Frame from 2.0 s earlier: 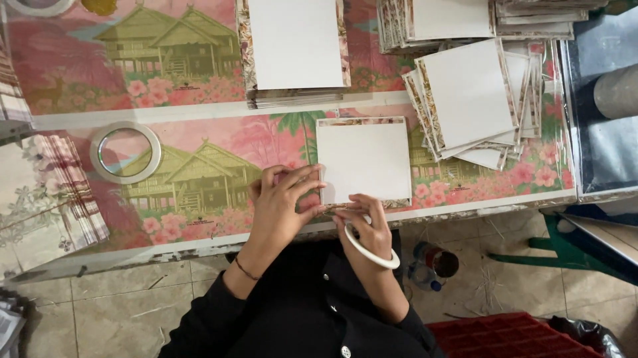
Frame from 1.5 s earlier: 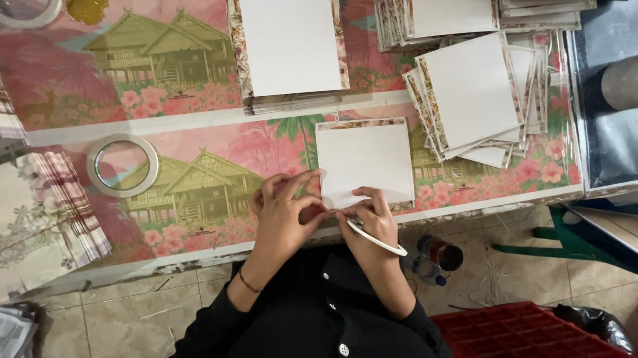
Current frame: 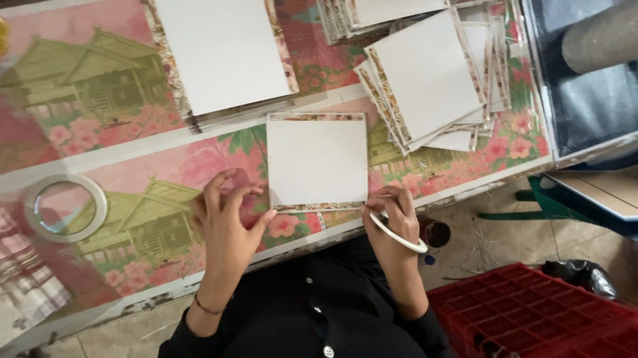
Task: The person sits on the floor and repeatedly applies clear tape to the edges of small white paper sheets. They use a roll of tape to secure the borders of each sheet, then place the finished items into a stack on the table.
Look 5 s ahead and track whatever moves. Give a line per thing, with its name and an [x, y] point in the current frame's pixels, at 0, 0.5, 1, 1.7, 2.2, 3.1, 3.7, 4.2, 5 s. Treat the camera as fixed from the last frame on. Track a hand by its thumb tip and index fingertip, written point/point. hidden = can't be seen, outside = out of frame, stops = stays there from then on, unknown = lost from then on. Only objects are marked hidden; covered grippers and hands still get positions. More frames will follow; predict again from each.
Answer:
thin white tape roll: [398, 232] [405, 233] [410, 255] [470, 237] [432, 200] [307, 236] [305, 235] [320, 238] [377, 223]
white sheet with floral borders: [317, 162] [315, 162] [314, 161] [385, 167] [409, 78] stops
white sheet with floral borders: [221, 52] [221, 52] [221, 52] [221, 52] [251, 122] [281, 168] [280, 168] [281, 167] [285, 167]
left hand: [275, 211]/[258, 196] [354, 208]/[350, 187] [358, 208]/[349, 194] [297, 173]/[280, 148] [260, 178]/[260, 161] [246, 225]/[244, 215] [248, 223]/[244, 217] [256, 226]/[248, 217] [255, 223]/[244, 215]
right hand: [366, 207]/[369, 204] [371, 210]/[371, 204] [374, 226]/[375, 228] [431, 206]/[459, 199] [401, 164]/[403, 160] [263, 230]/[265, 227] [264, 228]/[266, 226] [277, 218]/[279, 215] [346, 201]/[347, 202]

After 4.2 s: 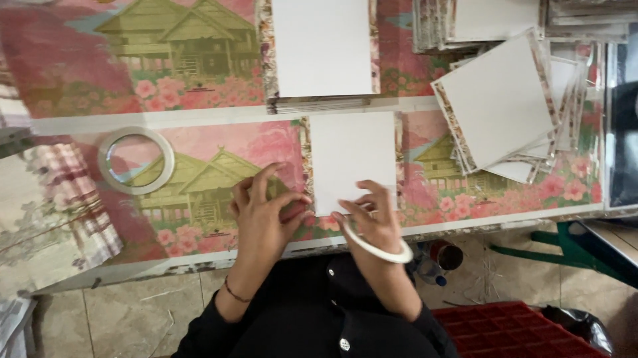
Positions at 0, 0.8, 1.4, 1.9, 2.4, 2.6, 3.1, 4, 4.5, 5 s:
thin white tape roll: [378, 240] [430, 236] [371, 245] [378, 258] [379, 248] [376, 245] [404, 251] [452, 247] [411, 256] [371, 249]
white sheet with floral borders: [352, 163] [352, 163] [372, 167] [373, 169] [373, 169] [371, 169] [372, 170] [370, 170] [375, 171] [370, 166]
left hand: [313, 215]/[307, 204] [311, 212]/[303, 201] [337, 209]/[331, 201] [329, 212]/[327, 202] [322, 220]/[322, 209] [328, 223]/[324, 214] [328, 221]/[324, 215] [327, 224]/[324, 214] [330, 197]/[332, 179] [327, 208]/[327, 195]
right hand: [337, 211]/[340, 208] [401, 209]/[404, 209] [336, 229]/[337, 219] [342, 230]/[339, 224] [343, 217]/[349, 219] [342, 216]/[348, 218] [364, 221]/[367, 218] [417, 214]/[421, 216] [375, 234]/[379, 238] [323, 237]/[326, 218]

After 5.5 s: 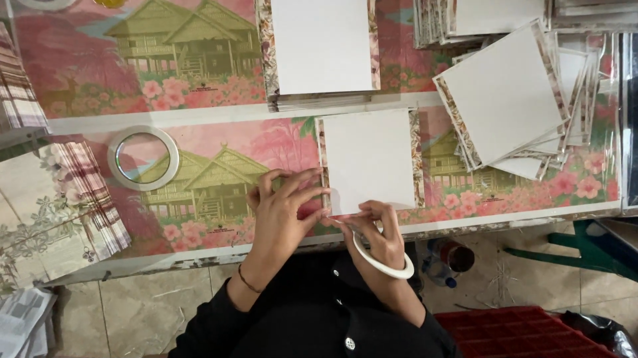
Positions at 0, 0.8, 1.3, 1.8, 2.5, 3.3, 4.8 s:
thin white tape roll: [382, 251] [386, 236] [471, 234] [457, 230] [374, 243] [393, 242] [426, 240]
left hand: [326, 210]/[327, 194] [329, 215]/[322, 210] [328, 216]/[322, 213] [327, 216]/[321, 213] [339, 204]/[338, 199] [338, 220]/[335, 202] [306, 200]/[291, 185]
right hand: [343, 223]/[345, 220] [346, 210]/[351, 210] [425, 203]/[431, 203] [423, 205]/[428, 203] [342, 223]/[345, 217] [355, 216]/[362, 219] [388, 217]/[395, 217]

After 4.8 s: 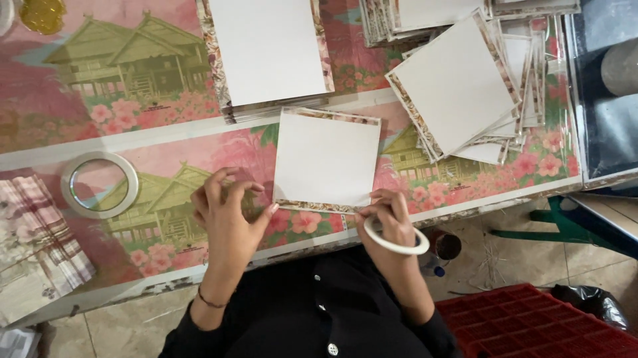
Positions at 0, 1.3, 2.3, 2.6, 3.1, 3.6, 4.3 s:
thin white tape roll: [396, 234] [421, 278] [417, 204] [413, 244] [437, 268] [440, 275] [394, 253]
white sheet with floral borders: [327, 160] [346, 204] [452, 75] stops
white sheet with floral borders: [267, 49] [267, 49] [278, 95] [276, 119] stops
left hand: [274, 207]/[257, 194] [365, 295]/[369, 213] [276, 151]/[279, 131] [289, 203]/[289, 178] [274, 232]/[279, 226] [246, 228]/[262, 237] [261, 198]/[261, 188]
right hand: [358, 215]/[363, 214] [381, 255]/[394, 234] [383, 173]/[389, 155] [369, 203]/[370, 190] [396, 226]/[393, 207] [386, 222]/[388, 207] [344, 221]/[343, 214]

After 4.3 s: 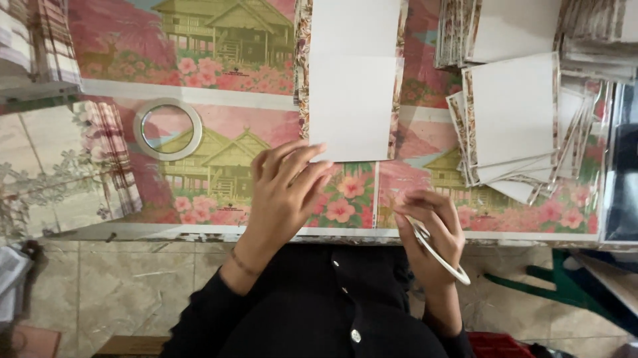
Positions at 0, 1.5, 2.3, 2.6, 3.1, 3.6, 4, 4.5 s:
thin white tape roll: [440, 253] [430, 203] [542, 288] [543, 297] [477, 233] [386, 223] [366, 215] [362, 214]
white sheet with floral borders: [351, 108] [351, 108] [351, 108] [351, 108] [351, 108] [356, 144] stops
left hand: [328, 174]/[330, 165] [384, 194]/[386, 193] [247, 163]/[250, 156] [205, 181]/[210, 173] [329, 124]/[334, 120] [326, 187]/[329, 175] [316, 189]/[314, 180] [317, 194]/[314, 182]
right hand: [397, 214]/[398, 208] [395, 157]/[387, 156] [524, 239]/[513, 237] [537, 251]/[527, 251] [443, 178]/[445, 171] [346, 198]/[350, 194] [325, 198]/[331, 197] [322, 198]/[328, 196]

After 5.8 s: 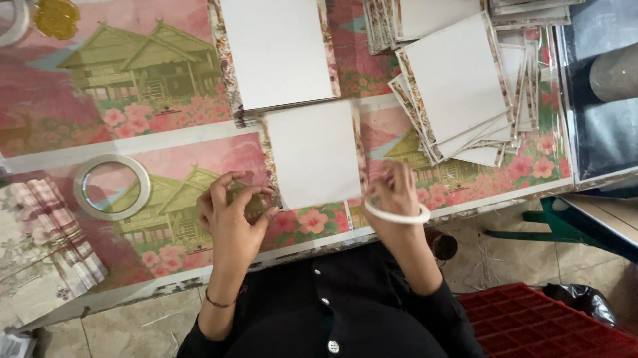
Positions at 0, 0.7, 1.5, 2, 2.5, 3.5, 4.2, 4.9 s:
thin white tape roll: [397, 209] [340, 236] [333, 235] [349, 259] [351, 254] [348, 224] [375, 209] [416, 184]
white sheet with floral borders: [312, 155] [316, 168] [312, 168] stops
left hand: [277, 209]/[265, 198] [297, 199]/[279, 173] [291, 223]/[289, 202] [287, 205]/[284, 198] [297, 226]/[288, 199] [297, 232]/[289, 201] [303, 230]/[284, 191] [302, 233]/[282, 192]
right hand: [367, 193]/[374, 196] [298, 233]/[307, 227] [292, 252]/[294, 210] [311, 243]/[301, 236] [313, 234]/[309, 230] [303, 224]/[312, 223] [333, 215]/[353, 193] [375, 180]/[382, 180]

